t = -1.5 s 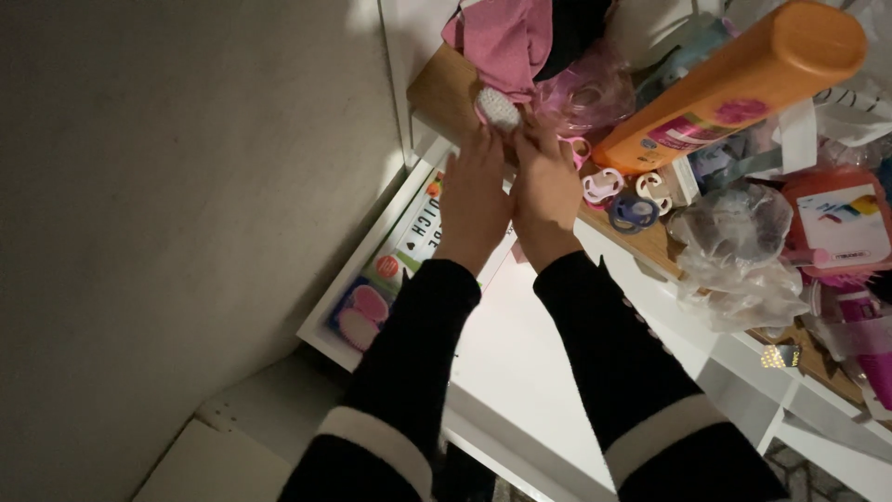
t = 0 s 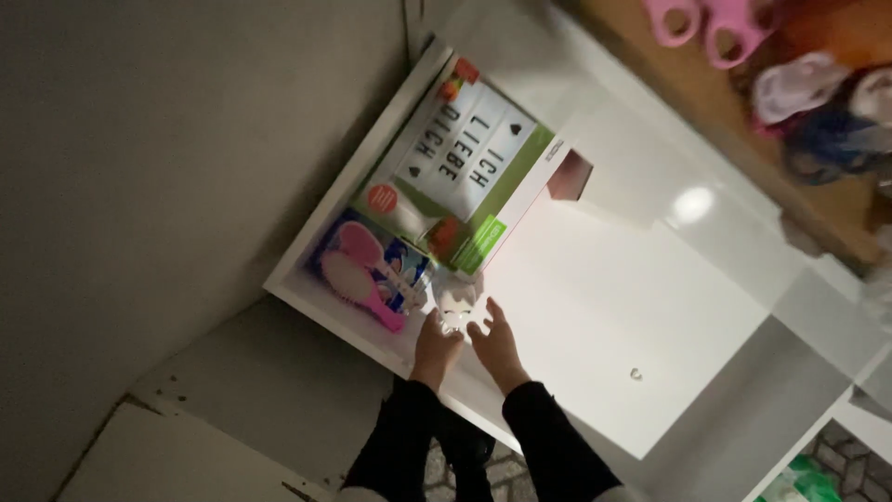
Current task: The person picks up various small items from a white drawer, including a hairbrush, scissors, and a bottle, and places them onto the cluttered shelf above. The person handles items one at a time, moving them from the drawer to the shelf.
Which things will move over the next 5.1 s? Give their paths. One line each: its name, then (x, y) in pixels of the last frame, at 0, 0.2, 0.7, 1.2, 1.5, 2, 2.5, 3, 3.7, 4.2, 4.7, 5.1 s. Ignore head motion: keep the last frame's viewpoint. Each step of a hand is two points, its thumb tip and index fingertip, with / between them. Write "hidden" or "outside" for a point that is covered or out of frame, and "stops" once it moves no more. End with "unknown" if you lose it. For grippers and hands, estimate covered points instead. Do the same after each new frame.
round pink brush with white figure handle: (457, 294) (458, 308) (455, 310) (454, 323) (490, 330) (627, 216) outside outside outside outside stops
left hand: (458, 331)/(436, 309) (468, 331)/(437, 306) (456, 328)/(441, 320) (493, 325)/(447, 306) (494, 312)/(487, 317) (601, 171)/(600, 194) outside outside outside outside/(629, 27) (461, 298)/(477, 313) (428, 294)/(425, 301)
right hand: (469, 326)/(489, 300) (469, 325)/(488, 302) (459, 331)/(478, 314) (452, 352)/(469, 317) (483, 355)/(500, 316) (600, 310)/(663, 237) (716, 8)/(686, 48) outside outside (645, 58)/(616, 55) (472, 305)/(462, 290) (426, 297)/(425, 288)

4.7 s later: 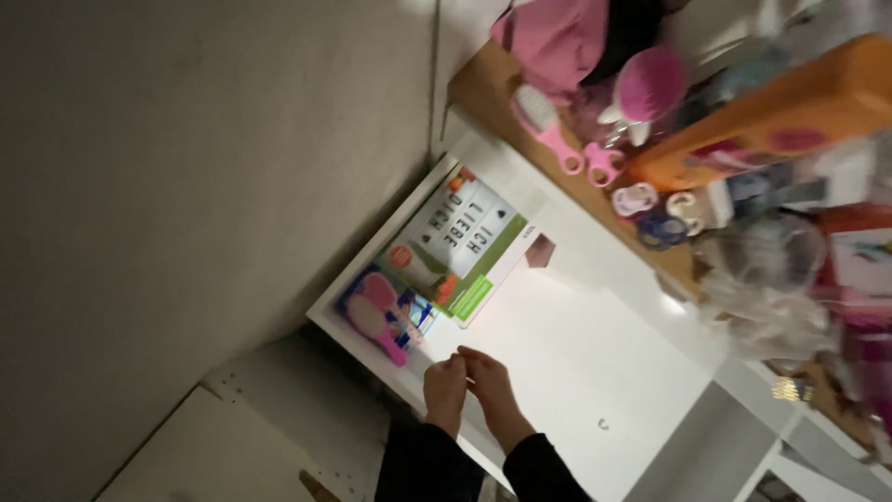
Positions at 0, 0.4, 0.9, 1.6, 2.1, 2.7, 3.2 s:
hot pink hairbrush with white bristles: (372, 323) (372, 323) (367, 324) (369, 327) (376, 329) (602, 219) outside
light pink hairbrush with patterned handle: (387, 301) (387, 301) (385, 305) (385, 306) (407, 305) (650, 188) (742, 6)
left hand: (455, 356)/(467, 370) (426, 354)/(423, 360) (406, 349)/(411, 352) (412, 348)/(411, 348) (434, 347)/(437, 346) (550, 258)/(555, 267) (644, 105)/(649, 135)
right hand: (463, 361)/(456, 350) (427, 354)/(426, 347) (424, 334)/(423, 333) (410, 351)/(411, 344) (426, 360)/(428, 348) (552, 272)/(563, 249) (639, 119)/(631, 109)

